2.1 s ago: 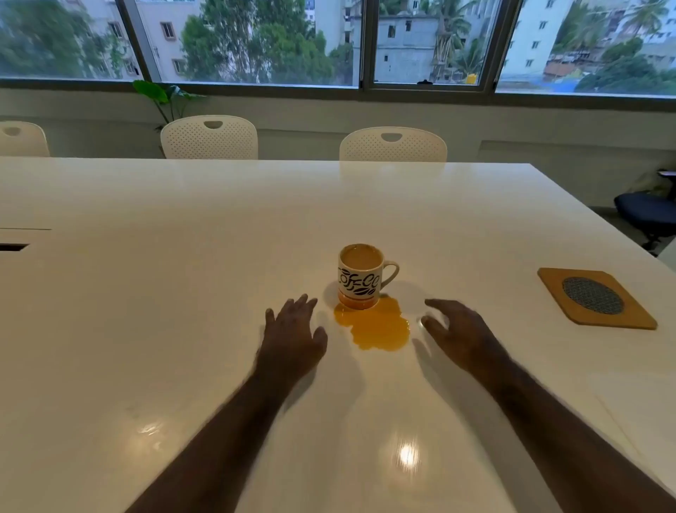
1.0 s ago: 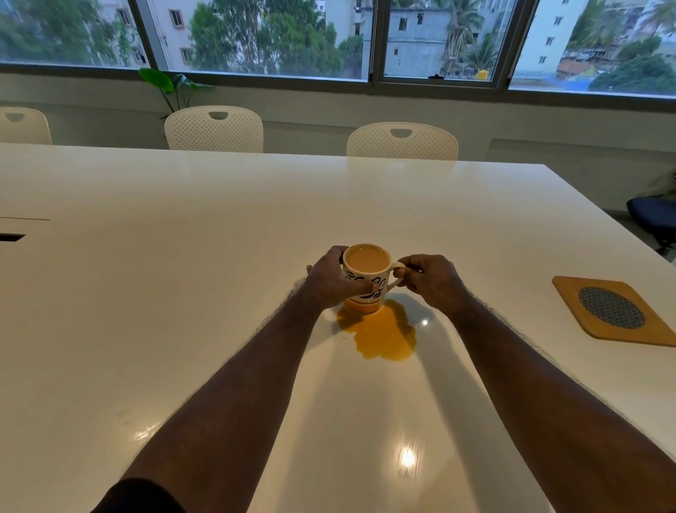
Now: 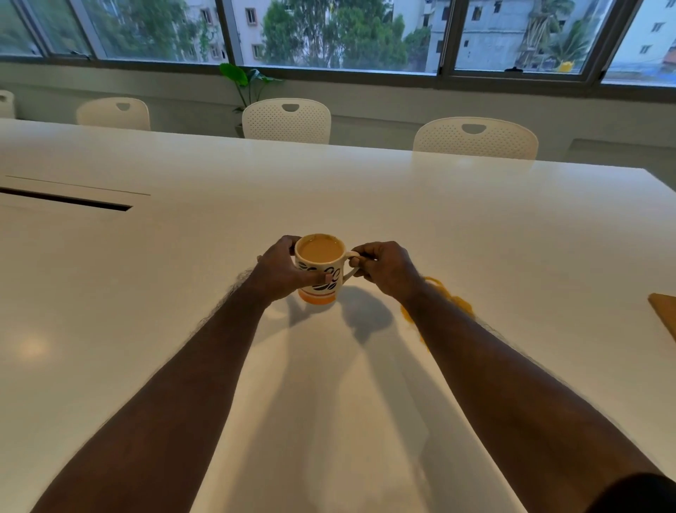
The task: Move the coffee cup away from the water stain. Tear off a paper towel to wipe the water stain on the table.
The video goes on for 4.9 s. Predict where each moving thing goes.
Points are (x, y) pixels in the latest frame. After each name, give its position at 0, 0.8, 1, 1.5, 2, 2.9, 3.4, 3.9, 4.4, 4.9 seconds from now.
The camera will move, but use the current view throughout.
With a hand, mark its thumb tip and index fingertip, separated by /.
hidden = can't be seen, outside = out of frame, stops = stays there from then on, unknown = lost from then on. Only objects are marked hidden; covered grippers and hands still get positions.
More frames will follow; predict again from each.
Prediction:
white and orange coffee mug: (320, 269) (275, 285) (274, 286) (286, 294) stops
left hand: (327, 277)/(305, 244) (284, 295)/(258, 260) (286, 294)/(258, 260) (322, 247)/(295, 214) (474, 312)/(455, 252) outside outside outside outside outside
right hand: (352, 260)/(348, 256) (312, 272)/(309, 267) (310, 274)/(309, 264) (369, 292)/(387, 254) (505, 354)/(548, 313) outside outside outside stops

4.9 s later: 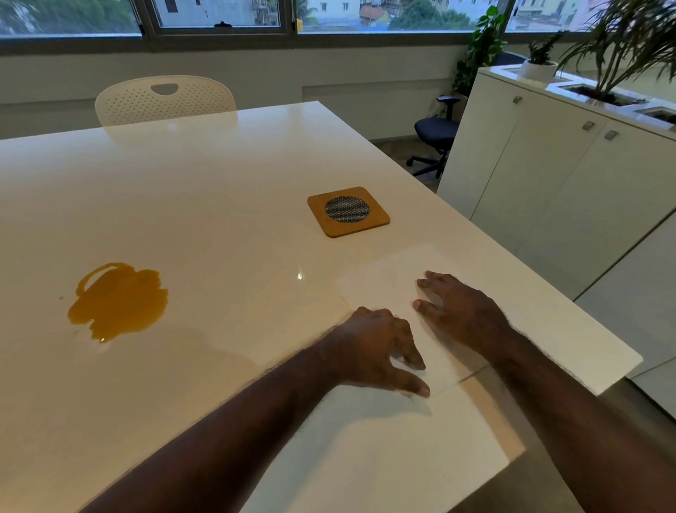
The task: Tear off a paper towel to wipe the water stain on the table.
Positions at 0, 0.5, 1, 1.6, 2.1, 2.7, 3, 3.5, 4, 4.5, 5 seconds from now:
white paper towel sheet: (418, 320) (418, 317) (413, 309) (424, 280) (412, 224) (278, 208) (162, 262) (45, 266) (45, 254) (101, 275) (123, 285)
left hand: (431, 384)/(424, 361) (431, 383)/(430, 380) (421, 348)/(421, 346) (404, 246)/(412, 252) (351, 230)/(343, 198) (184, 196)/(179, 194) (107, 213)/(114, 214) unknown
right hand: (415, 300)/(417, 279) (416, 300)/(418, 279) (415, 300)/(418, 279) (448, 285)/(441, 279) (433, 174)/(411, 165) (294, 179)/(259, 159) (169, 234)/(154, 230) (19, 310)/(69, 215) (107, 227)/(98, 223) (130, 264)/(107, 248) (108, 323)/(125, 288)

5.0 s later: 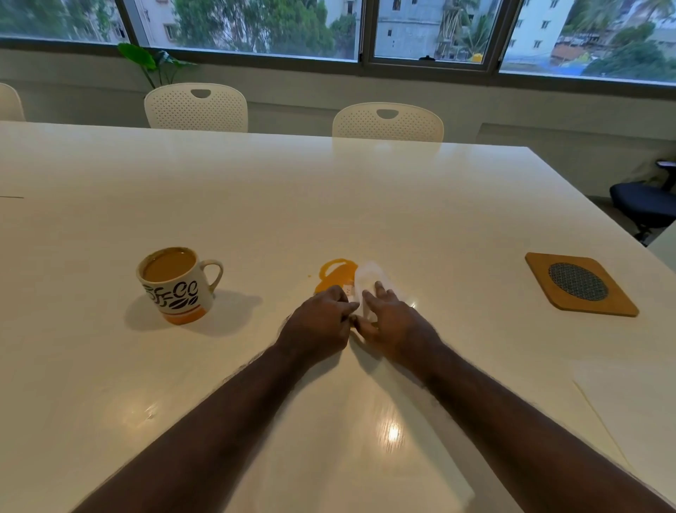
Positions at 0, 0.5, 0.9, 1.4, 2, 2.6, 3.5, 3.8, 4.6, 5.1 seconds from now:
white paper towel sheet: (370, 288) (363, 286) (361, 266) (360, 266) (334, 267) (358, 318) (406, 319) (388, 311) (359, 387) (413, 269)
left hand: (350, 314)/(360, 301) (317, 321)/(307, 292) (306, 332)/(284, 301) (305, 332)/(284, 301) (307, 332)/(285, 304) (285, 336)/(275, 303) stops
right hand: (356, 317)/(365, 289) (358, 308)/(363, 285) (349, 282)/(365, 263) (349, 283)/(361, 265) (328, 286)/(323, 267) (378, 334)/(342, 312) (416, 328)/(403, 306) (383, 324)/(375, 300) (369, 416)/(335, 376) (400, 279)/(402, 276)

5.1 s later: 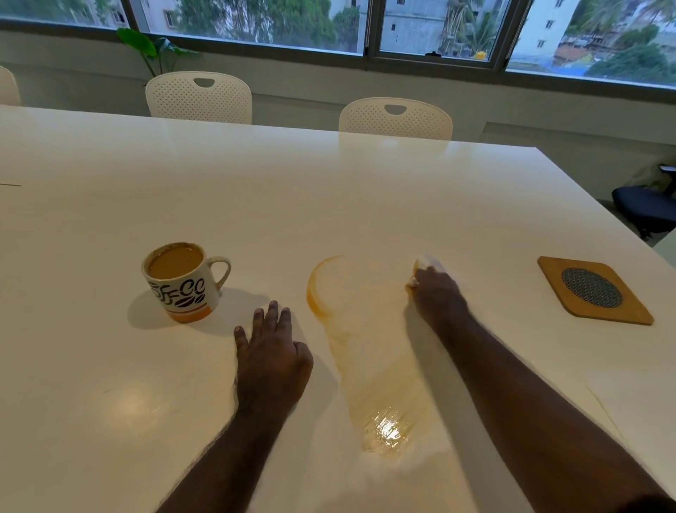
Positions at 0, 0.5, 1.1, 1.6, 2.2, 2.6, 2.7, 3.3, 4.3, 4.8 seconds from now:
white paper towel sheet: (425, 271) (309, 273) (412, 406) (372, 350) (368, 289) (350, 271) (317, 304) (465, 334) (447, 373) (406, 491)
right hand: (411, 281)/(412, 278) (322, 296)/(299, 277) (427, 437)/(393, 403) (375, 392)/(354, 357) (366, 304)/(359, 295) (337, 296)/(336, 282) (320, 323)/(309, 299) (481, 355)/(456, 329) (453, 394)/(425, 362) (424, 509)/(395, 474)

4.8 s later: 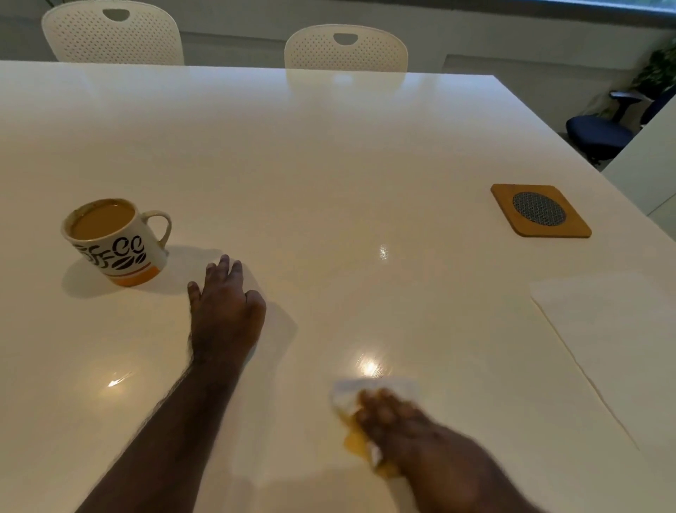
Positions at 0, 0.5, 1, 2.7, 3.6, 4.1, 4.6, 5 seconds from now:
white paper towel sheet: (368, 406) (406, 224) (335, 324) (445, 325) (335, 206) (391, 330) (363, 390) (462, 298)
right hand: (384, 418)/(357, 393) (401, 240)/(399, 230) (359, 333)/(338, 308) (458, 315)/(449, 282) (326, 229)/(327, 217) (398, 341)/(384, 310) (390, 407)/(364, 378) (469, 314)/(451, 285)

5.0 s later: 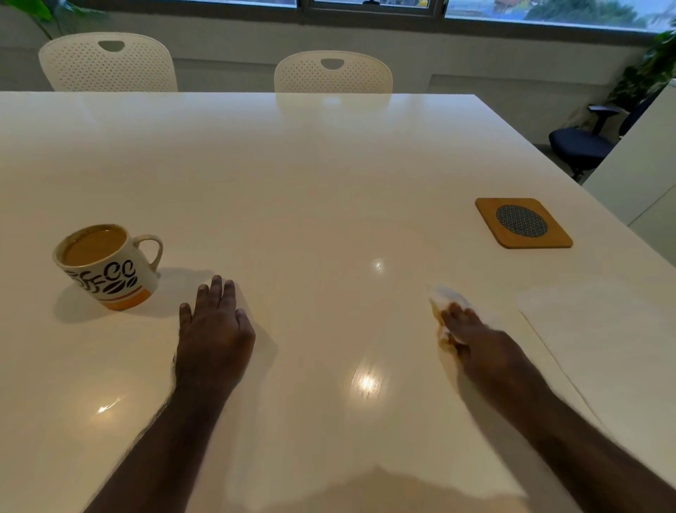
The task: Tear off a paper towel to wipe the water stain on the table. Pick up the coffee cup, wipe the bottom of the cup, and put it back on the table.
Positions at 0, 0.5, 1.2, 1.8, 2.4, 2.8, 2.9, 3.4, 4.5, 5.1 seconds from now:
white and orange coffee mug: (107, 267) (107, 267) (107, 267) (105, 268) (92, 257) (57, 246) (47, 243) (41, 236) (39, 235) (50, 228)
white paper towel sheet: (450, 311) (300, 289) (360, 276) (228, 253) (188, 257) (172, 253) (157, 258) (100, 313) (197, 283) (171, 266)
left hand: (238, 308)/(226, 279) (237, 307)/(227, 279) (87, 289)/(18, 265) (128, 279)/(91, 247) (110, 263)/(71, 235) (78, 253)/(37, 225) (70, 251)/(28, 223) (64, 244)/(20, 215) (65, 242)/(19, 211) (73, 235)/(32, 202)
right hand: (457, 326)/(439, 298) (309, 314)/(292, 295) (371, 293)/(355, 265) (236, 260)/(227, 241) (206, 265)/(191, 248) (165, 274)/(168, 264) (151, 280)/(152, 265) (132, 335)/(96, 319) (219, 303)/(189, 281) (172, 250)/(159, 249)

